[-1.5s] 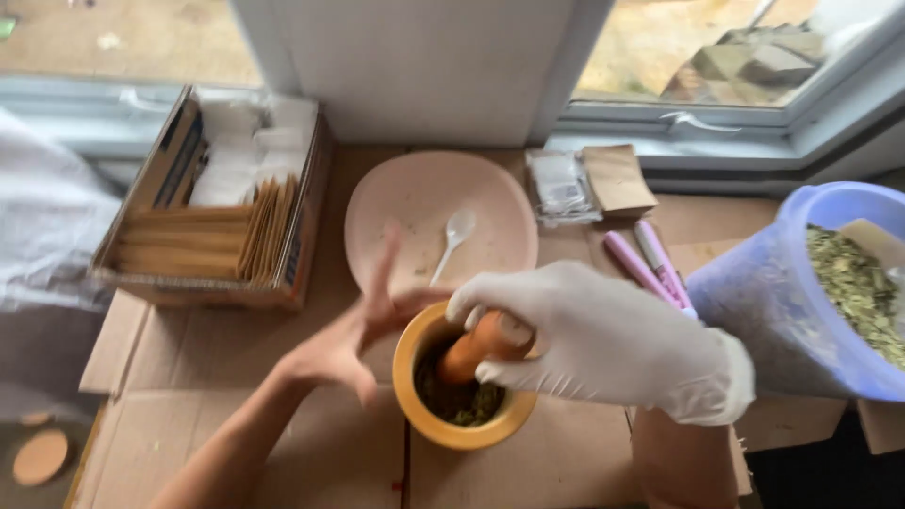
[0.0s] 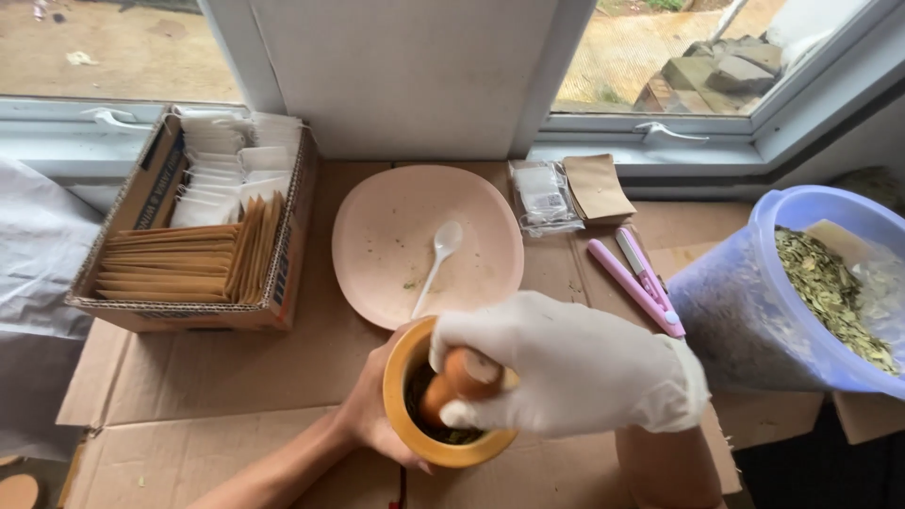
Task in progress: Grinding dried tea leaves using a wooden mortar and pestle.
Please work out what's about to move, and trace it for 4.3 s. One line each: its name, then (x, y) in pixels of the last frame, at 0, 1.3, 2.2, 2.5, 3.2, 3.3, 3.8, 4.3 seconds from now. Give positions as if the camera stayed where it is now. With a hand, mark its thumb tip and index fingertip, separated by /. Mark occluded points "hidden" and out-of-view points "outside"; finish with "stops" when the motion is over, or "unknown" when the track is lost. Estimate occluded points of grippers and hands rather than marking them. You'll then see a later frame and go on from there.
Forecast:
wooden pestle: (461, 382) (478, 365) (442, 348) (461, 362) (469, 361) (454, 371) (455, 371) (453, 379)
right hand: (455, 404)/(470, 368) (499, 364)/(506, 347) (437, 378)/(429, 349) (446, 419)/(421, 385) (450, 401)/(458, 400) (441, 402)/(430, 403) (442, 403)/(445, 401) (441, 411)/(434, 416)

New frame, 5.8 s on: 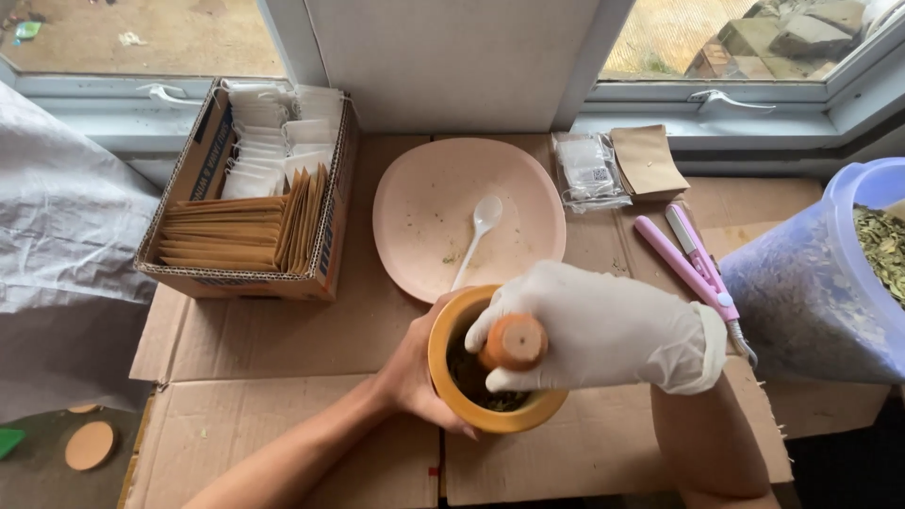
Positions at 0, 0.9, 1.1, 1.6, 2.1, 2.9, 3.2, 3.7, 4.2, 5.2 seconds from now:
wooden pestle: (512, 344) (513, 353) (534, 369) (536, 356) (520, 338) (538, 353) (531, 391) (522, 389) (525, 396) (500, 346)
right hand: (500, 378)/(524, 371) (495, 385)/(495, 388) (519, 405)/(538, 398) (513, 400)/(496, 378) (500, 385)/(472, 366) (517, 398)/(490, 385) (515, 425)/(501, 421) (505, 419)/(494, 426) (504, 401)/(489, 387) (546, 308)/(533, 376)

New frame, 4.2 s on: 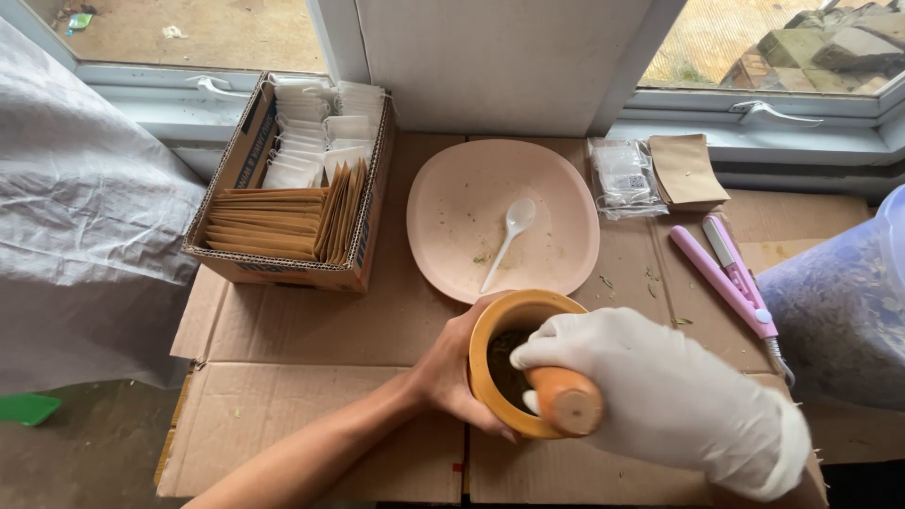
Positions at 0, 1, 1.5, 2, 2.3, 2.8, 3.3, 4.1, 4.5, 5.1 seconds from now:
wooden pestle: (563, 396) (557, 343) (538, 361) (535, 348) (544, 384) (530, 378) (526, 371) (539, 351) (540, 384) (520, 367)
right hand: (541, 399)/(525, 384) (616, 307)/(585, 375) (538, 313)/(602, 369) (574, 350)/(625, 400) (544, 333)/(617, 386) (537, 363)/(601, 399) (527, 351)/(594, 397) (562, 360)/(622, 412) (550, 337)/(624, 380) (552, 375)/(611, 410)

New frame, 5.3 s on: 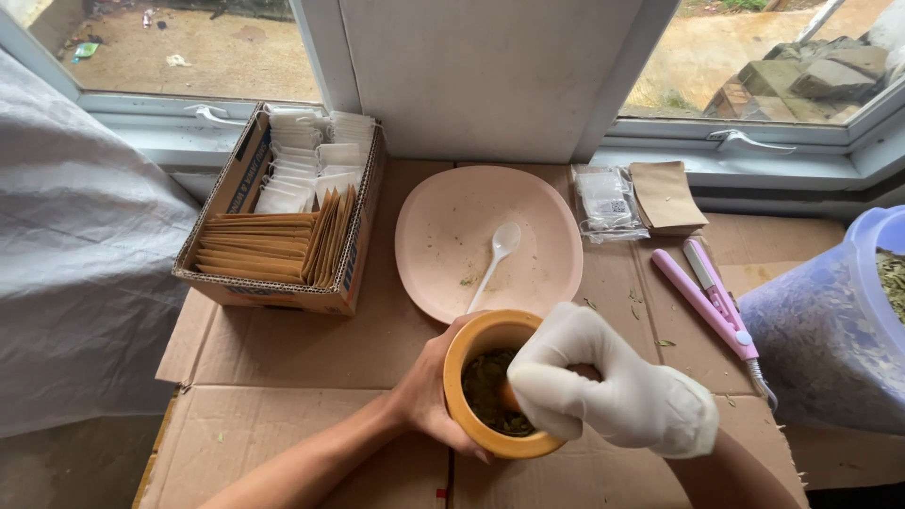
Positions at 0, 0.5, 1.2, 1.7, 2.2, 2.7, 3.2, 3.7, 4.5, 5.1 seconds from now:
wooden pestle: (512, 392) (505, 390) (509, 389) (506, 391) (496, 383) (495, 370) (493, 358) (482, 376) (523, 351) (525, 350)
left hand: (482, 461)/(509, 321) (486, 455)/(515, 327) (484, 454)/(502, 316) (485, 454)/(504, 317) (489, 452)/(508, 317) (497, 450)/(504, 314) (495, 448)/(513, 316) (499, 440)/(521, 324) (494, 444)/(499, 308) (502, 447)/(502, 304)
right hand: (523, 381)/(586, 416) (530, 350)/(579, 383) (520, 323)/(574, 371) (521, 343)/(571, 395) (531, 350)/(575, 396) (507, 373)/(546, 423) (520, 340)/(541, 403) (529, 384)/(548, 421) (540, 408)/(572, 446) (521, 242)/(553, 322)

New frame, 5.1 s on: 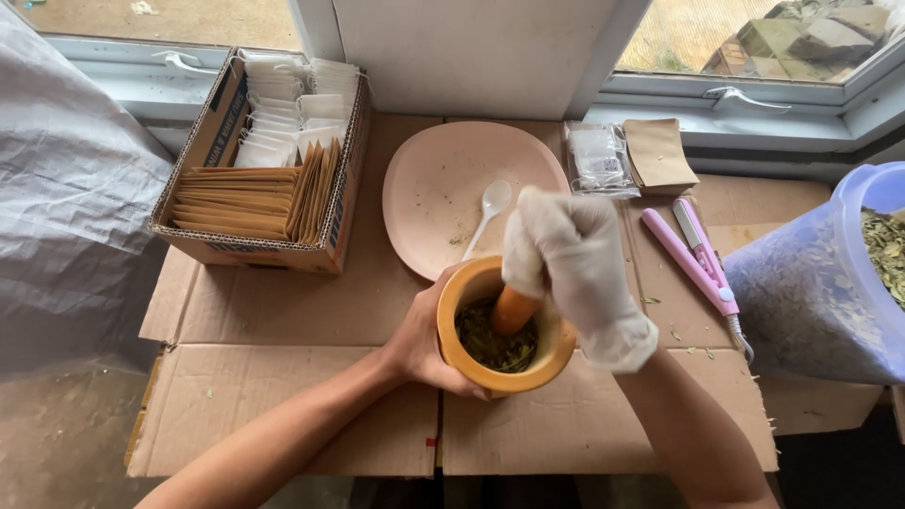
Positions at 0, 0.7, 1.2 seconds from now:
wooden pestle: (516, 303) (529, 295) (525, 326)
right hand: (513, 194)/(545, 274) (541, 174)/(566, 237) (573, 210)/(617, 275)

